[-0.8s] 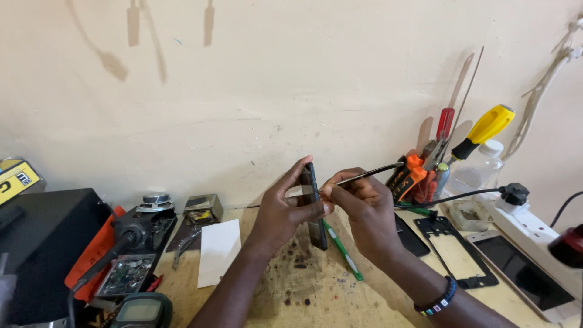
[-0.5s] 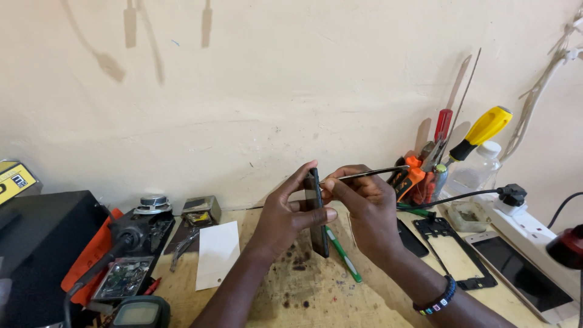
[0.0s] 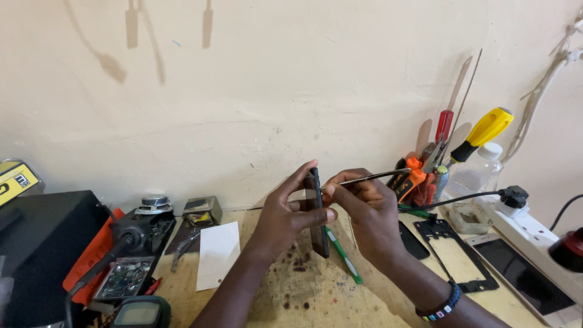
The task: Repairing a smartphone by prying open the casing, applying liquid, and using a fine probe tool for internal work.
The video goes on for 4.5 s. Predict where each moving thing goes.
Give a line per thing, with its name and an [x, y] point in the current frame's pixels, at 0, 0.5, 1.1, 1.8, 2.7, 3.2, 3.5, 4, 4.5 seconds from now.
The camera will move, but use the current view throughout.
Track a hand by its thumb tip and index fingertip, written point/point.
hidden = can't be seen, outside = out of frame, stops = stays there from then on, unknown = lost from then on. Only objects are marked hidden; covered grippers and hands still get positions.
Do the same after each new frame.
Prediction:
opened black smartphone: [318, 212] [312, 210] [315, 214] [315, 217] [298, 208] [316, 202] [316, 199] [325, 228] [329, 270]
thin metal tweezers: [366, 178] [407, 157] [487, 155] [434, 157] hidden hidden hidden hidden hidden
green and white toothbrush: [340, 250] [340, 250] [340, 250] [340, 250] [342, 248] [348, 263] stops
left hand: [336, 215]/[314, 161] [326, 209]/[310, 159] [323, 207]/[317, 171] [325, 212]/[319, 175] [303, 196]/[299, 165] [317, 193]/[294, 166] [271, 175]/[329, 187] [292, 191]/[295, 186] [294, 203]/[297, 203]
right hand: [325, 186]/[327, 185] [384, 191]/[387, 175] [456, 171]/[462, 155] [439, 149]/[442, 148] [336, 239]/[331, 233] [316, 218]/[312, 210] [311, 219]/[304, 206] [317, 250]/[329, 246] [335, 300]/[336, 251]

